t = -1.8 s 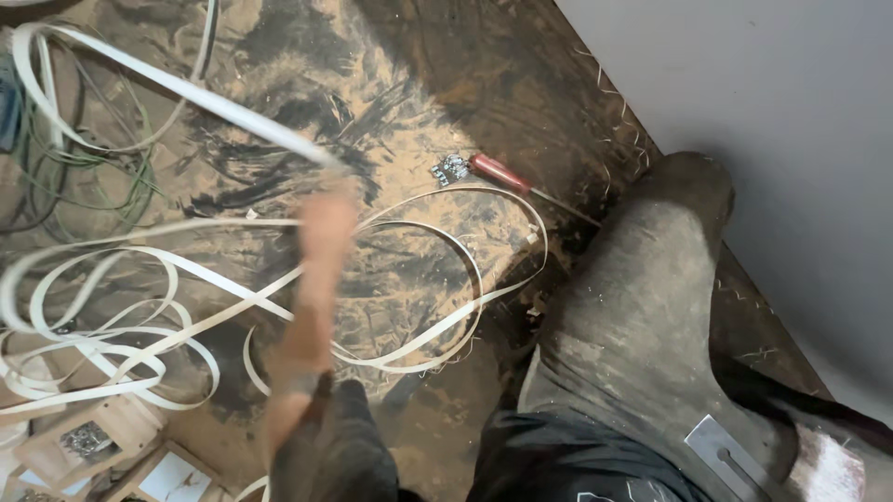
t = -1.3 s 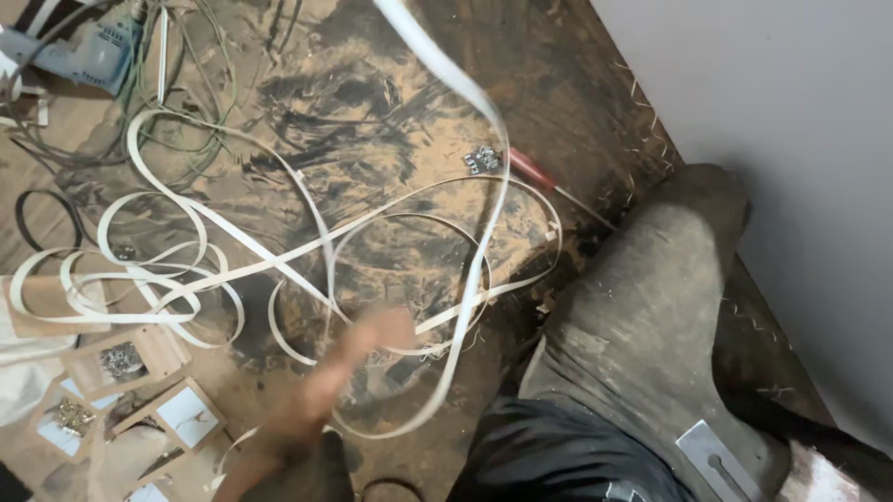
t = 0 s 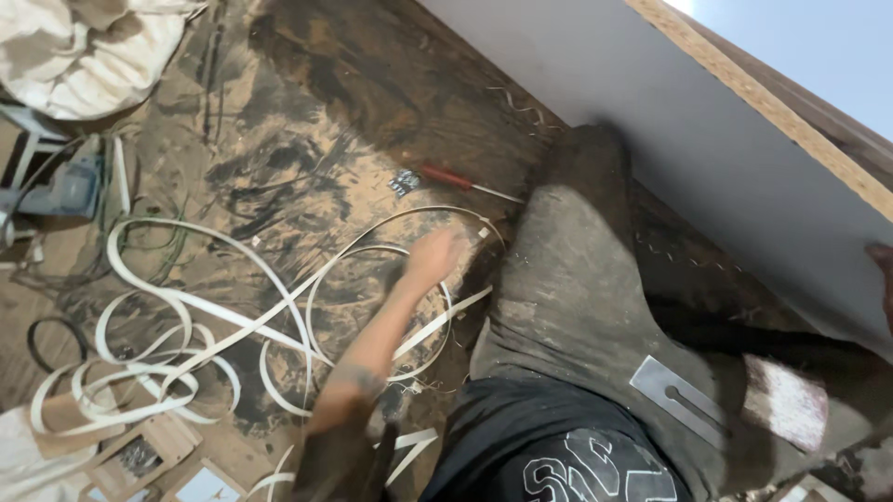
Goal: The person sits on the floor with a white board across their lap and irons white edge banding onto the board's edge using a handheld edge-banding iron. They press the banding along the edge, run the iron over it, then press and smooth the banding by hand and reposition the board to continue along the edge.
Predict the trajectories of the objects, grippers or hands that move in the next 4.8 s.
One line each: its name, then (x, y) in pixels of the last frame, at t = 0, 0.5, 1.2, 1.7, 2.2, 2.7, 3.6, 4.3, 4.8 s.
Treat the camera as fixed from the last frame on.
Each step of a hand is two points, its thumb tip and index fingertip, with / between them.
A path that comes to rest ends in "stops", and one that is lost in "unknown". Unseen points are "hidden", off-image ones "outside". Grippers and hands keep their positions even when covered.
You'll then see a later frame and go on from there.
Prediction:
white laminated board: hidden (732, 119) (613, 98) (805, 241) (835, 224) (802, 210) (825, 235) outside outside
white edge banding strip: (265, 323) (295, 300) (324, 286) (560, 151) (772, 188) (772, 196) (796, 176) (869, 241) (870, 235)
left hand: (466, 251)/(465, 239) (563, 216)/(557, 208) (520, 176)/(522, 179) (648, 183)/(651, 169) (852, 235)/(872, 201) (866, 253)/outside outside outside outside

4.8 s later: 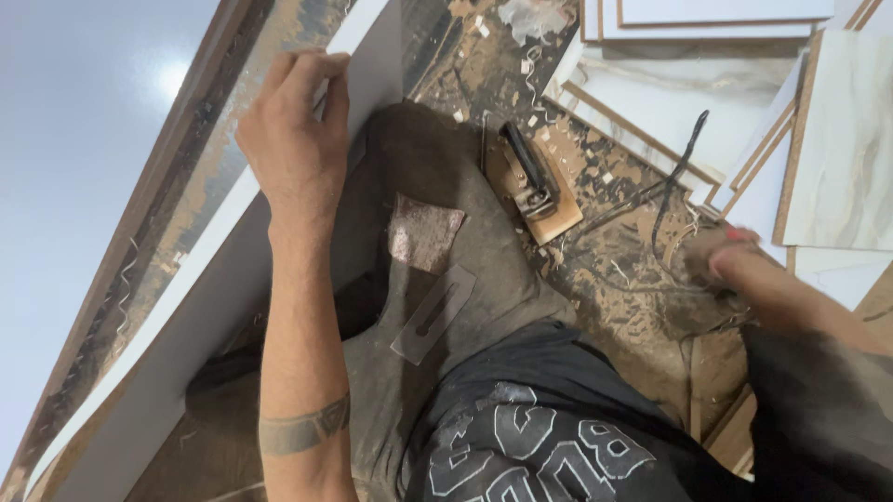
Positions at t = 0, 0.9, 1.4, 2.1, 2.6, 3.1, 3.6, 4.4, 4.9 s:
white laminated board: (230, 265) (187, 302) (184, 321) (149, 381) (82, 474) outside (107, 435) (91, 464) (138, 403)
white edge banding strip: (202, 240) (160, 268) (162, 287) (146, 314) (72, 431) (39, 481) (88, 407) (46, 475) (125, 370)
metal iron with black handle: (523, 170) (514, 13) outside (116, 299) (36, 435) outside (42, 390) outside (47, 392)
left hand: (339, 74)/(340, 65) (326, 46)/(323, 42) (331, 48)/(328, 44) (151, 331)/(145, 331) (72, 440)/(39, 431) outside/(14, 499) outside outside outside
right hand: (681, 262)/(687, 265) outside outside (58, 198)/(112, 162) outside outside (99, 225)/(69, 179) outside (127, 210)/(98, 165)

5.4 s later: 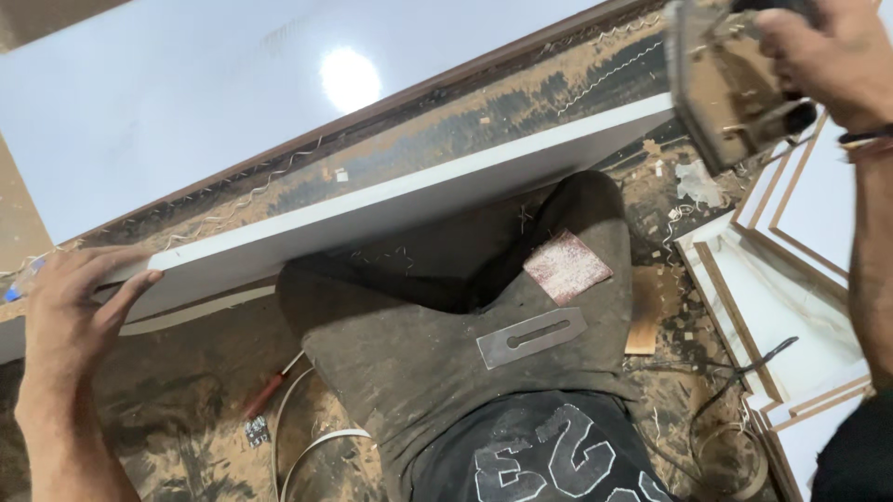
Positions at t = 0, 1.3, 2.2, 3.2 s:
white laminated board: (363, 226) (359, 226) (395, 219) (250, 254)
white edge banding strip: (384, 191) (382, 196) (413, 184) (240, 235)
metal iron with black handle: (733, 77) (730, 82) (670, 296) hidden
right hand: (764, 18)/(764, 28) (744, 30)/(746, 42) (741, 115)/(734, 120) (211, 211)/(210, 196)

